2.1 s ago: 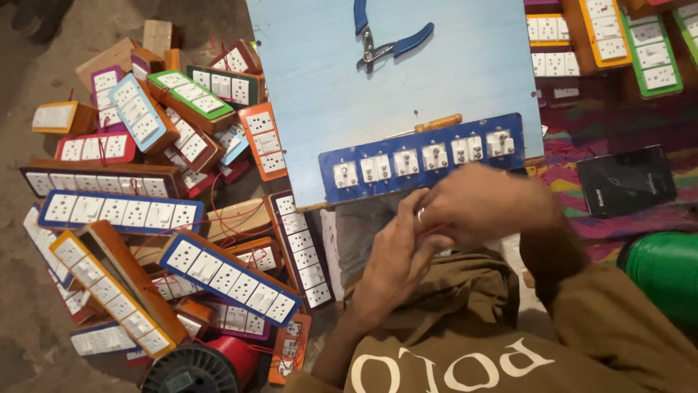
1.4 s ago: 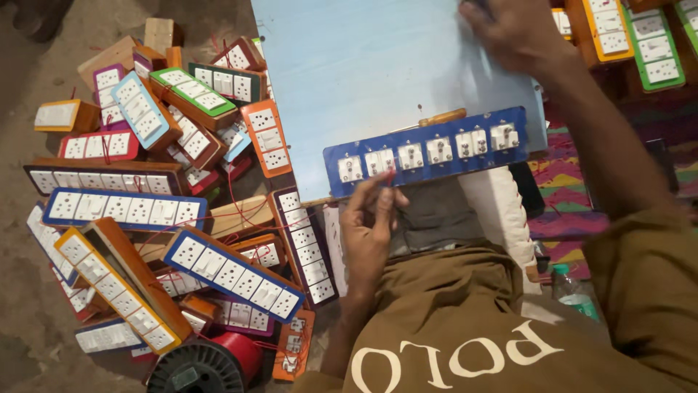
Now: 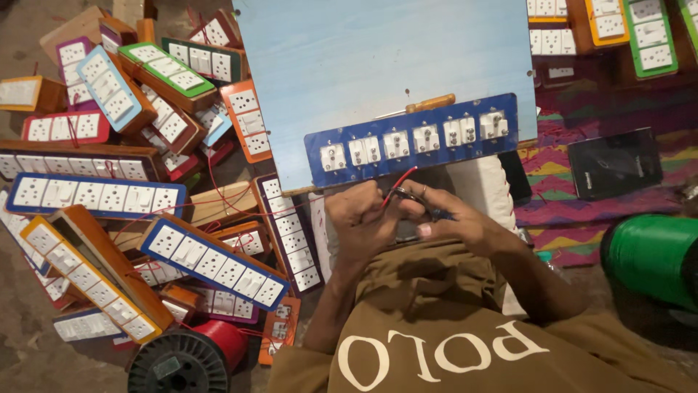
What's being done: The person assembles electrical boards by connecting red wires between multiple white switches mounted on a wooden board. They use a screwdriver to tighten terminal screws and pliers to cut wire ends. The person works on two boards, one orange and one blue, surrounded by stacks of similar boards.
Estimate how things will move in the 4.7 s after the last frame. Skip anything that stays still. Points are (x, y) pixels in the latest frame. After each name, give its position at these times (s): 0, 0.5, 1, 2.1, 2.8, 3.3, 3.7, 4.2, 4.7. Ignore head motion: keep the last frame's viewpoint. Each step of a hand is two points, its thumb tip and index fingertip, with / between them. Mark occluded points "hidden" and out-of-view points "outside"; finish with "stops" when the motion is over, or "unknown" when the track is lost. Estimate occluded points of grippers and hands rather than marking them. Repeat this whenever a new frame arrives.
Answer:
blue-handled wire stripper pliers: (420, 203) (445, 165) (396, 40) stops
yellow-handled screwdriver: (421, 106) (421, 106) (421, 106) (421, 106) (421, 106) (421, 106) (421, 106) (477, 67) (461, 169)
blue switch plate with white switches: (411, 141) (411, 141) (411, 141) (411, 141) (411, 141) (411, 141) (411, 141) (392, 144) (378, 147)
long red wire: (397, 186) (379, 173) (404, 166) (415, 166) (393, 178) (446, 182) (403, 152) (409, 163) (415, 173)
left hand: (397, 197)/(368, 216) (373, 166)/(374, 174) (396, 178)/(400, 173) (402, 186)/(400, 189) (406, 196)/(386, 207) (427, 198)/(435, 185) (399, 164)/(398, 151) (369, 147)/(371, 134) (410, 179)/(411, 164)
right hand: (426, 231)/(408, 184) (432, 178)/(430, 127) (434, 158)/(420, 145) (432, 181)/(444, 160) (553, 116)/(573, 69) (460, 166)/(471, 168) (449, 85)/(446, 92) (480, 66)/(483, 49) (422, 174)/(424, 161)

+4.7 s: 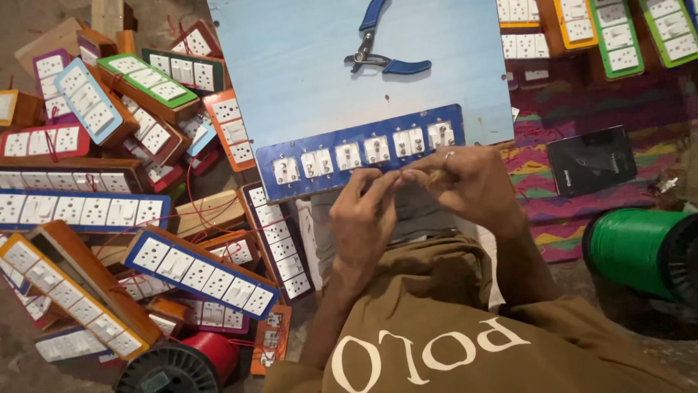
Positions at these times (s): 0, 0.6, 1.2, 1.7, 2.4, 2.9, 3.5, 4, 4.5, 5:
yellow-handled screwdriver: (442, 175) (478, 138) (455, 147) (442, 150) (437, 151) (433, 153) (430, 152) (428, 149) (422, 148) (461, 124)
long red wire: (399, 178) (370, 150) (372, 149) (373, 149) (374, 150) (376, 150) (377, 149) (385, 147) (321, 205) (334, 191)
left hand: (395, 184)/(395, 170) (361, 160)/(356, 153) (364, 157)/(355, 152) (365, 157)/(357, 154) (365, 158)/(358, 154) (369, 157)/(361, 154) (371, 157)/(365, 154) (384, 153)/(375, 148) (396, 155)/(389, 142) (398, 160)/(401, 137)
right hand: (406, 178)/(408, 166) (447, 132)/(457, 138) (424, 145)/(433, 146) (415, 153)/(422, 147) (422, 143)/(415, 129) (413, 153)/(413, 134) (411, 151)/(411, 132) (414, 146)/(415, 136) (411, 146)/(417, 135) (465, 120)/(485, 93)

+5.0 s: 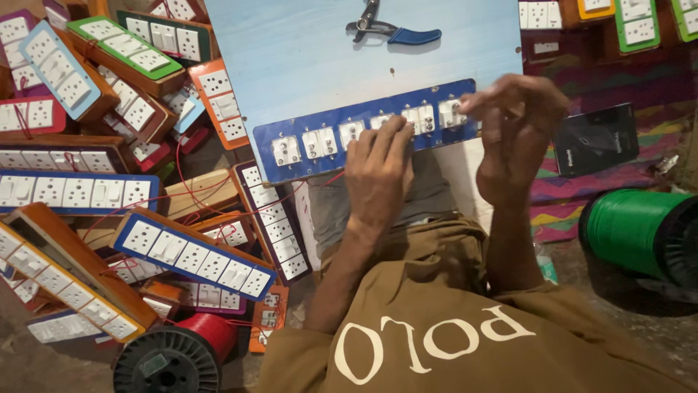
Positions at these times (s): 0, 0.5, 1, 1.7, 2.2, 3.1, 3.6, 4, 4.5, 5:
blue-handled wire stripper pliers: (378, 24) (378, 24) (378, 24) (378, 24) (378, 24) (378, 24) (489, 26) (342, 199) (323, 191) (341, 204)
yellow-handled screwdriver: (480, 109) (464, 113) (450, 116) (458, 124) (461, 112) (378, 99) stops
blue switch plate with white switches: (366, 130) (364, 132) (364, 131) (360, 132) (362, 131) (358, 136) (349, 143) stops
long red wire: (336, 178) (304, 186) (302, 186) (300, 190) (300, 190) (288, 196) (312, 161) (312, 152) (296, 162) (316, 183)
left hand: (404, 144)/(408, 120) (433, 127)/(427, 115) (433, 126)/(426, 116) (430, 127)/(425, 117) (429, 126)/(426, 112) (424, 123)/(411, 125) (298, 173)/(285, 167) (290, 162)/(281, 156) (293, 168)/(280, 167) (312, 189)/(305, 179)
right hand: (481, 104)/(507, 74) (458, 109)/(462, 94) (469, 115)/(492, 90) (452, 123)/(460, 102) (452, 122)/(473, 100) (385, 71)/(387, 41) (468, 3)/outside (365, 198)/(342, 203) (318, 202)/(315, 191) (324, 221)/(323, 184)

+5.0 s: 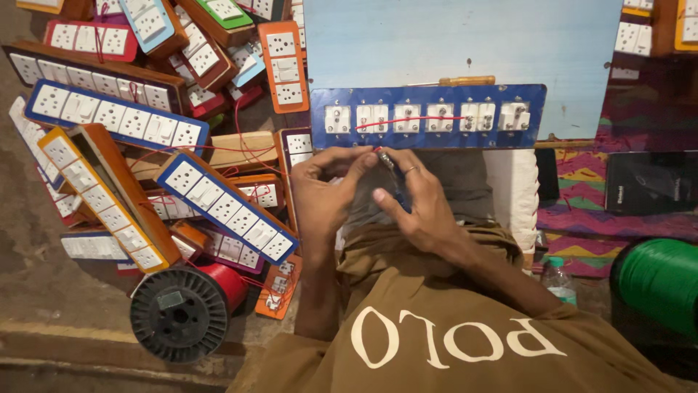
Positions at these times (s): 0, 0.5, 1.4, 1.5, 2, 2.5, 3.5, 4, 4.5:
blue-handled wire stripper pliers: (395, 178) (418, 180) (528, 153) (524, 150) (501, 146) (518, 27) (503, 19) stops
long red wire: (376, 151) (366, 197) (508, 118) (509, 115) (491, 109) (500, 75) (502, 100) (514, 84) (503, 102)
left hand: (371, 156)/(365, 145) (392, 165)/(366, 186) (484, 119)/(452, 104) (482, 123)/(451, 107) (490, 123)/(445, 123) (465, 97)/(434, 111) (478, 113)/(449, 123) (488, 113)/(468, 114) (482, 114)/(467, 112)
right hand: (376, 190)/(382, 153) (406, 209)/(399, 188) (515, 162)/(532, 109) (510, 158)/(529, 119) (490, 165)/(480, 147) (510, 84)/(545, 9) (547, 57)/(536, 68) (597, 42)/(573, 39) (561, 76)/(528, 63)

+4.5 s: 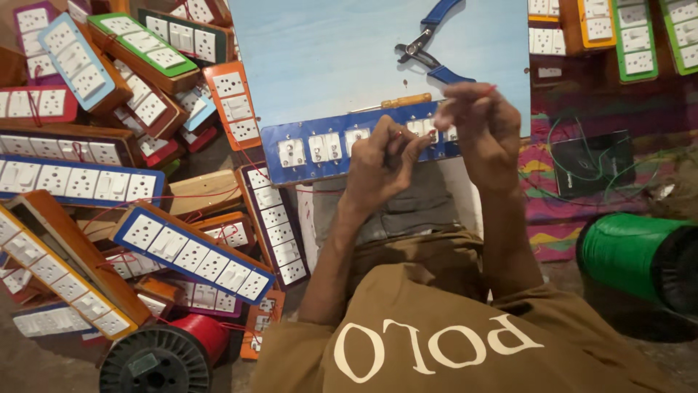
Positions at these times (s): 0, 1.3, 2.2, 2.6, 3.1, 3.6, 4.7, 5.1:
yellow-handled screwdriver: (397, 103) (397, 103) (375, 112) (469, 78) (398, 170) (410, 152) (398, 150) (388, 151)
long red wire: (436, 128) (452, 153) hidden hidden hidden hidden hidden hidden
short red wire piece: (388, 159) (388, 159) (388, 159) (388, 159) (376, 156) (366, 153) (348, 155) (342, 155)
left hand: (422, 139)/(408, 139) (444, 150)/(404, 162) (254, 172)/(235, 177) (334, 156)/(307, 147) (376, 155)/(344, 154) (342, 160)/(330, 148) (325, 160)/(315, 146) (323, 160)/(312, 150)
right hand: (480, 102)/(451, 93) (464, 112)/(481, 110) (379, 114)/(379, 108) (461, 69)/(469, 47) (383, 172)/(378, 155) (377, 151)/(384, 144) (369, 155)/(374, 142) (358, 154)/(363, 144)

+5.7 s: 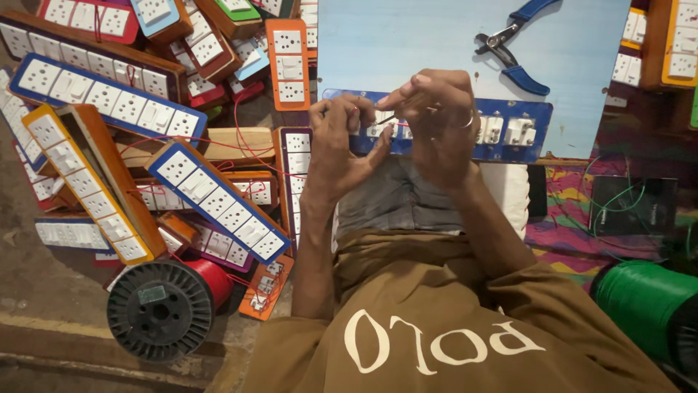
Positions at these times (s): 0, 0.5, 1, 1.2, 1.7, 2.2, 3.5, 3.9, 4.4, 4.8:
yellow-handled screwdriver: (401, 115) (398, 121) (384, 131) (391, 136) (436, 111) (428, 116) hidden hidden (566, 157) (569, 143)
short red wire piece: (401, 124) hidden hidden hidden hidden hidden hidden (439, 130) stops
left hand: (385, 129)/(362, 117) (384, 136)/(363, 112) (383, 139)/(362, 115) (391, 135)/(372, 110) (396, 126)/(368, 122) (397, 128)/(372, 121) (397, 128)/(370, 120) (411, 131)/(386, 113) (525, 146)/(520, 130) (522, 140)/(516, 132)
right hand: (408, 105)/(417, 82) (371, 130)/(363, 115) (377, 136)/(373, 116) (381, 134)/(371, 119) (416, 117)/(436, 90) (404, 117)/(415, 97) (411, 124)/(400, 108) (490, 121)/(519, 97) (588, 155)/(616, 134) (574, 156)/(584, 151)

